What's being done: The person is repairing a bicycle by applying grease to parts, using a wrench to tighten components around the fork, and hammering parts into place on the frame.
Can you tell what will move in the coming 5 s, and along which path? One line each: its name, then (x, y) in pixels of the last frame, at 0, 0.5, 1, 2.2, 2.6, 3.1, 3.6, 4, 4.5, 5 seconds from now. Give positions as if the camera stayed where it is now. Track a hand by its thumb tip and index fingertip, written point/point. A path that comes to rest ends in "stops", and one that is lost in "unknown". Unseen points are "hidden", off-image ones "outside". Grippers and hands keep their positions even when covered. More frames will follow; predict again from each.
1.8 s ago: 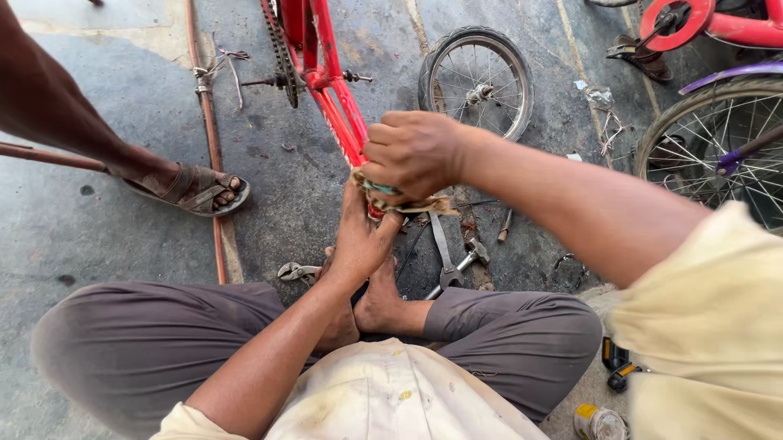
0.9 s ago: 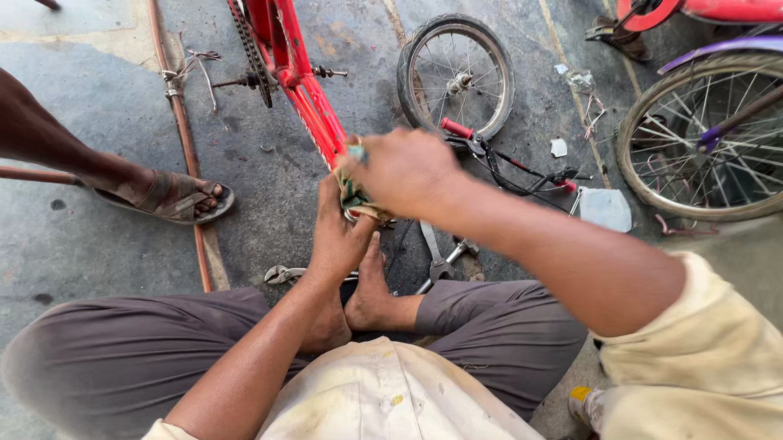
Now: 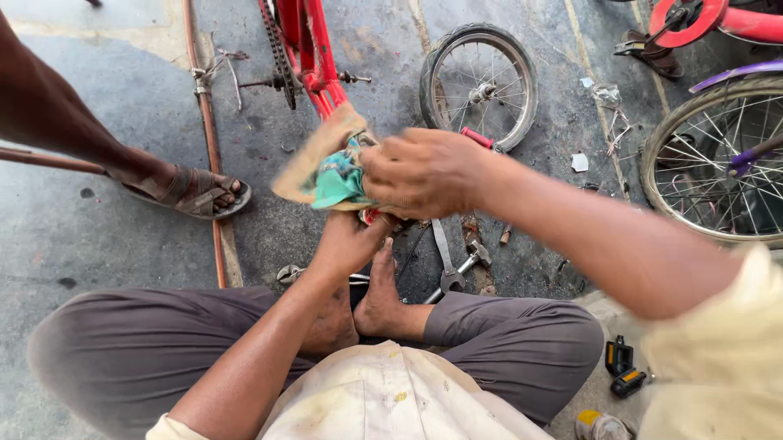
green and tan rag: (328, 169) (356, 142) (358, 145) (342, 181) (345, 157) (355, 148) (376, 146) (354, 152) (462, 143) (556, 283)
large flat steel wrench: (444, 251) (444, 251) (444, 251) (444, 251) (444, 251) (444, 251) (444, 251) (444, 251) (444, 251) (437, 236)
steel headset nut: (385, 192) (385, 192) (385, 192) (385, 192) (385, 192) (385, 192) (385, 192) (385, 192) (385, 192) (371, 202)
left hand: (394, 216)/(386, 193) (398, 226)/(379, 180) (390, 221)/(373, 177) (396, 236)/(391, 220) (386, 226)/(372, 191) (382, 211)/(372, 174) (371, 215)/(366, 178) (369, 214)/(363, 179) (381, 209)/(361, 169) (400, 215)/(398, 198)
right hand: (384, 210)/(368, 183) (374, 177)/(400, 188) (381, 201)/(387, 196) (397, 225)/(390, 210) (358, 201)/(367, 179) (372, 191)/(378, 171) (391, 212)/(384, 172) (374, 217)/(376, 186) (529, 147)/(543, 165) (426, 253)/(442, 241)

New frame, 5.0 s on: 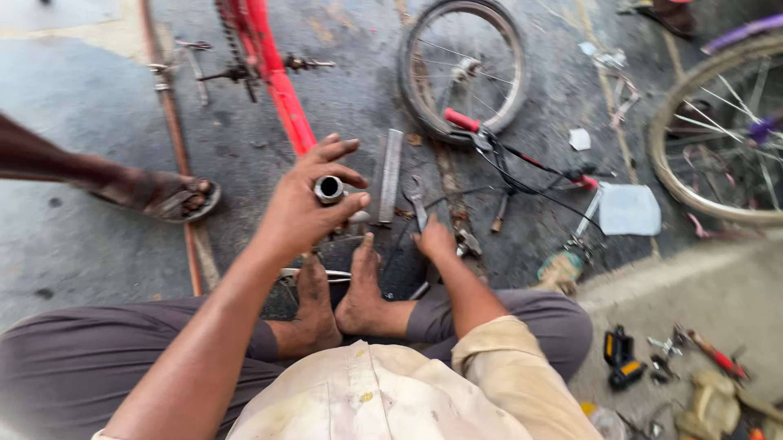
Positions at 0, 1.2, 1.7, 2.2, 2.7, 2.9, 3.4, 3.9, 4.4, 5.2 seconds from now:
large flat steel wrench: (421, 218) (358, 229) (322, 160) (336, 178) (310, 179) (318, 222) (383, 203) (307, 134) (324, 153) (338, 217)
steel headset nut: (328, 191) (335, 182) (334, 179) (337, 180) (338, 176) (330, 179) (335, 173) (333, 170) (327, 166) (338, 166)
left hand: (363, 202)/(359, 183) (360, 204)/(348, 170) (355, 202)/(345, 160) (356, 193)/(349, 167) (354, 202)/(346, 157) (357, 205)/(348, 162) (340, 194)/(340, 157) (339, 194)/(334, 155) (345, 185)/(324, 157) (342, 194)/(330, 153)
right hand: (418, 233)/(435, 220) (421, 238)/(425, 219) (412, 136)/(395, 124) (447, 142)/(436, 136) (430, 132)/(416, 125) (431, 203)/(415, 172) (465, 201)/(459, 184) (398, 114)/(381, 104) (456, 182)/(453, 165) (439, 225)/(429, 207)

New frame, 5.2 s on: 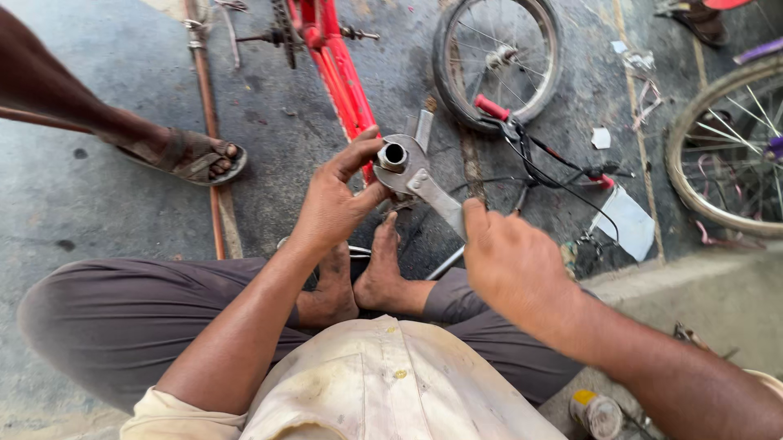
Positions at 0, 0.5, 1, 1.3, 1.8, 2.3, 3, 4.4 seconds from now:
large flat steel wrench: (450, 211) (450, 128) (464, 167) (454, 138) (474, 166) (489, 167) (476, 182) (434, 106)
left hand: (393, 187)/(385, 144) (390, 180)/(382, 146) (389, 184)/(384, 147) (390, 179)/(380, 144) (396, 185)/(382, 149) (407, 194)/(399, 131) (431, 157)/(408, 137) (399, 180)/(394, 134)
right hand: (487, 227)/(481, 208) (471, 125)/(460, 115) (494, 205)/(495, 186) (482, 137)/(466, 125) (502, 209)/(504, 197) (509, 183)/(502, 167) (490, 210)/(487, 199) (442, 98)/(428, 88)

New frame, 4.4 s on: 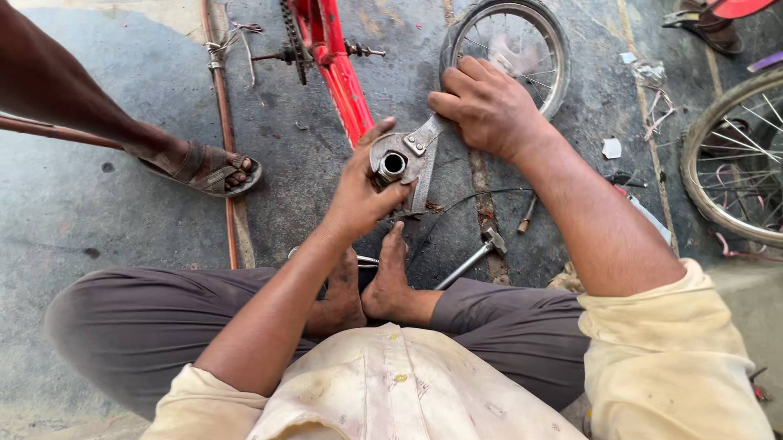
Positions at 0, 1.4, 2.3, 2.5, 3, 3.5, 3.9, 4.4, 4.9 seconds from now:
large flat steel wrench: (443, 117) (437, 110) (450, 151) (451, 218) (468, 225) (476, 154) (430, 109) (446, 135) (447, 216)
left hand: (407, 187)/(404, 144) (371, 179)/(390, 137) (373, 177)/(398, 148) (378, 174)/(396, 145) (396, 183)/(394, 140) (404, 197)/(408, 150) (401, 185)/(396, 136) (399, 192)/(399, 143) (401, 192)/(405, 149)
right hand: (450, 110)/(437, 100) (443, 85)/(440, 86) (471, 149)/(464, 133) (483, 241)/(487, 238) (481, 247)/(484, 230) (489, 164)/(488, 152) (434, 96)/(419, 84) (463, 128)/(449, 114) (465, 249)/(464, 207)

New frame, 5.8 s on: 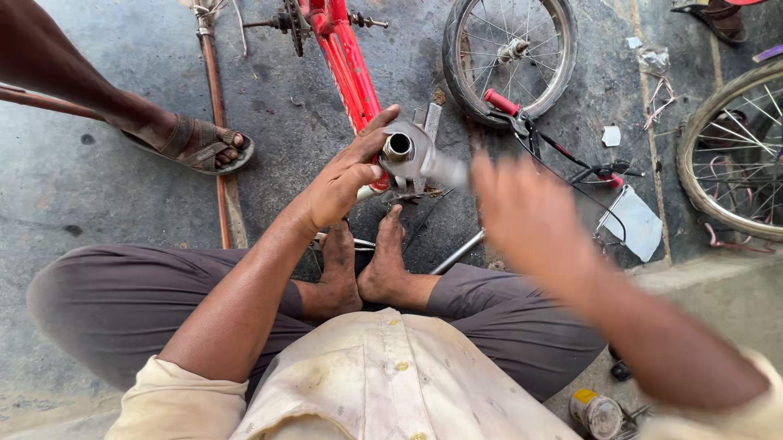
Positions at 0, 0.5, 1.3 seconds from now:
large flat steel wrench: (460, 175) (465, 128) (485, 179)
left hand: (376, 174)/(405, 130) (379, 166)/(398, 122) (402, 158)/(403, 121)
right hand: (487, 192)/(479, 160) (484, 123)/(478, 114) (506, 209)/(508, 194)

